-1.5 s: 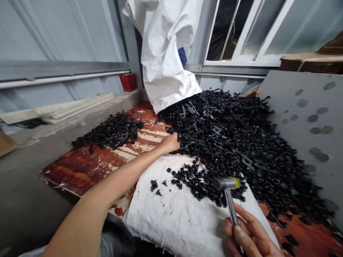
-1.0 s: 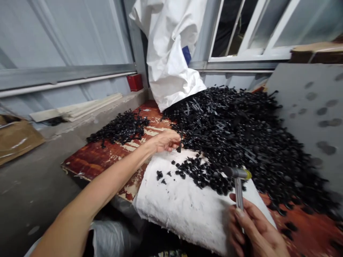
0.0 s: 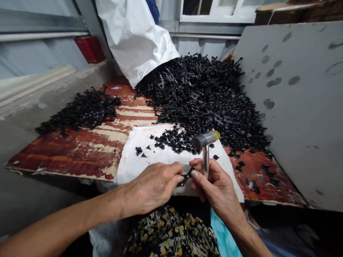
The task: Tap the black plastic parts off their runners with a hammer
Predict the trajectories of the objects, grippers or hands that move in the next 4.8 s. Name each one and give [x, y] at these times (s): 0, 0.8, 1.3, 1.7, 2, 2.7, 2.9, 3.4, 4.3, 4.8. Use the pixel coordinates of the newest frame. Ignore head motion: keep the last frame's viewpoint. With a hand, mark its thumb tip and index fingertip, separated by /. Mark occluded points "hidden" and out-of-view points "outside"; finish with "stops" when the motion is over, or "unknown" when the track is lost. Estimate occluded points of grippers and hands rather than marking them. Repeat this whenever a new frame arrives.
small hammer with yellow tip: [206, 161] [179, 159] [172, 159] [175, 158] [175, 158] [174, 159] [174, 160] [174, 160] [159, 154] [151, 152]
black plastic cross-linked piece: [186, 177] [166, 183] [130, 166] [132, 162] [128, 169] [126, 172] stops
left hand: [181, 176]/[179, 185] [171, 179]/[168, 188] [135, 155]/[129, 162] [137, 152]/[130, 160] [133, 160]/[125, 168] [132, 163]/[127, 171] [132, 163]/[126, 171] [132, 163]/[128, 171] [130, 164]/[123, 170] [130, 164]/[122, 171]
right hand: [190, 169]/[192, 168] [167, 173]/[170, 173] [162, 166]/[165, 167] [165, 166]/[167, 166] stops

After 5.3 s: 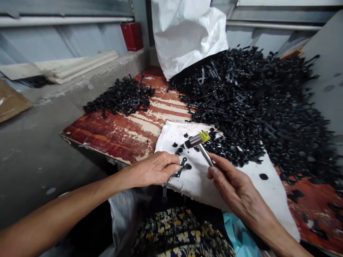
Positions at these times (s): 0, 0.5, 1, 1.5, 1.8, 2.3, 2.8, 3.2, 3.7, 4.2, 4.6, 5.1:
small hammer with yellow tip: [206, 156] [212, 155] [210, 148] [207, 152] [209, 152] [210, 153] [207, 152] [197, 148] [212, 147] [216, 146] [196, 150] [210, 154]
black plastic cross-linked piece: [176, 173] [177, 164] [185, 163] [173, 150] [172, 149] [172, 149] [172, 147] [172, 146] [173, 146] [173, 147] [172, 147] [166, 156]
left hand: [180, 167]/[171, 173] [184, 160]/[173, 165] [184, 161]/[175, 153] [176, 147]/[170, 149] [174, 146]/[171, 148] [173, 145]/[170, 147] [174, 146]/[170, 146] [173, 147]/[172, 146] [173, 147]/[171, 147] [173, 147]/[171, 147] [174, 147]/[170, 146] [171, 149]/[164, 153]
right hand: [211, 167]/[203, 156] [214, 165]/[206, 154] [203, 155]/[200, 149] [207, 160]/[201, 153] [208, 161]/[204, 154] [208, 160]/[204, 154] [212, 166]/[203, 147] [216, 170]/[201, 145] [218, 172]/[210, 143] [219, 170]/[211, 143] [214, 169]/[199, 147] [219, 168]/[208, 151]

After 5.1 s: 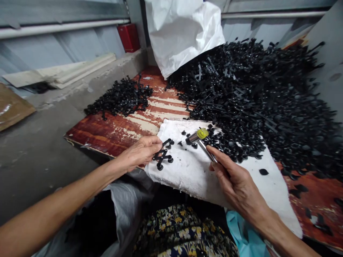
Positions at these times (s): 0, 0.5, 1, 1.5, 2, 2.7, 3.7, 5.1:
small hammer with yellow tip: [206, 151] [178, 147] [194, 153] [206, 151] [206, 152] [206, 152] [198, 145] [195, 139]
black plastic cross-linked piece: [163, 154] [149, 156] [153, 154] [163, 156] [165, 156] [165, 157] [168, 160] [168, 152]
left hand: [168, 147]/[161, 151] [158, 148]/[149, 154] [162, 149]/[154, 153] [170, 150]/[162, 156] [170, 149]/[163, 156] [170, 150]/[162, 157] [168, 151]/[162, 160] [172, 144]/[162, 152]
right hand: [216, 165]/[205, 147] [198, 163]/[180, 146] [207, 166]/[194, 150] [214, 164]/[205, 148] [214, 164]/[204, 148] [214, 164]/[204, 148] [209, 165]/[196, 142] [207, 154]/[195, 137]

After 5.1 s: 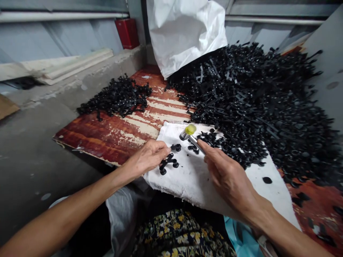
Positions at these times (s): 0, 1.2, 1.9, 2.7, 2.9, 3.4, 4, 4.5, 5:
small hammer with yellow tip: [197, 144] [212, 155] [215, 154] [212, 155] [206, 154] [195, 148] [196, 148] [208, 149] [194, 140]
black plastic cross-linked piece: [169, 158] [173, 164] [172, 156] [172, 157] [169, 154] [169, 154] [177, 159] [174, 153] [171, 154]
left hand: [173, 149]/[162, 157] [180, 153]/[171, 162] [182, 149]/[173, 156] [182, 152]/[170, 156] [182, 153]/[168, 153] [177, 149]/[166, 154] [174, 154]/[168, 160] [171, 150]/[164, 155] [169, 151]/[163, 155]
right hand: [210, 160]/[197, 142] [209, 163]/[204, 156] [214, 161]/[209, 156] [214, 164]/[207, 154] [214, 167]/[204, 147] [208, 163]/[194, 143] [210, 162]/[195, 144] [216, 160]/[206, 143] [212, 161]/[197, 140]

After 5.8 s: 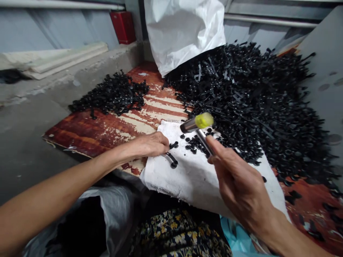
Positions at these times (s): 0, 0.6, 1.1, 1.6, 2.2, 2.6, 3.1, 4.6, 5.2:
small hammer with yellow tip: [204, 141] [225, 162] [233, 163] [243, 165] [258, 166] [272, 171] [258, 172] [247, 170] [247, 172]
black plastic cross-linked piece: hidden hidden hidden hidden [204, 108] [240, 175] [231, 193] [159, 159] [160, 161]
left hand: [164, 151]/[160, 154] [133, 75]/[128, 79] [205, 108]/[209, 110] [202, 109]/[211, 110] [209, 96]/[205, 98] [240, 162]/[220, 164] [240, 194]/[229, 200] [170, 153]/[159, 158] [170, 152]/[163, 158]
right hand: [211, 161]/[196, 137] [231, 168]/[218, 158] unknown

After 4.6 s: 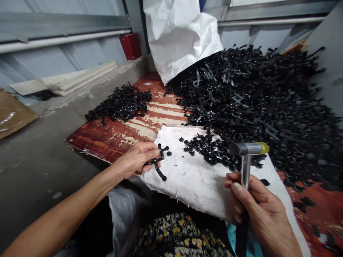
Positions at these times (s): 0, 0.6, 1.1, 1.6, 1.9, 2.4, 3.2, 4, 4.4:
small hammer with yellow tip: [245, 173] [245, 174] [246, 175] [215, 170] [190, 147] [183, 150] hidden [192, 144] [213, 158]
black plastic cross-linked piece: [158, 161] [159, 162] [160, 163] [159, 164] [158, 161] [160, 163] [159, 162] [174, 156] [170, 137]
left hand: [168, 154]/[158, 159] [169, 154]/[162, 160] [166, 154]/[162, 161] [161, 156]/[159, 162] [159, 155]/[157, 160] [161, 156]/[160, 161] [161, 156]/[158, 161] [182, 154]/[175, 154] [175, 137]/[171, 138]
right hand: [233, 182]/[228, 177] [232, 181]/[228, 177] [231, 181]/[227, 177] [220, 183]/[213, 162] [205, 171]/[189, 147] [204, 172]/[186, 148] unknown

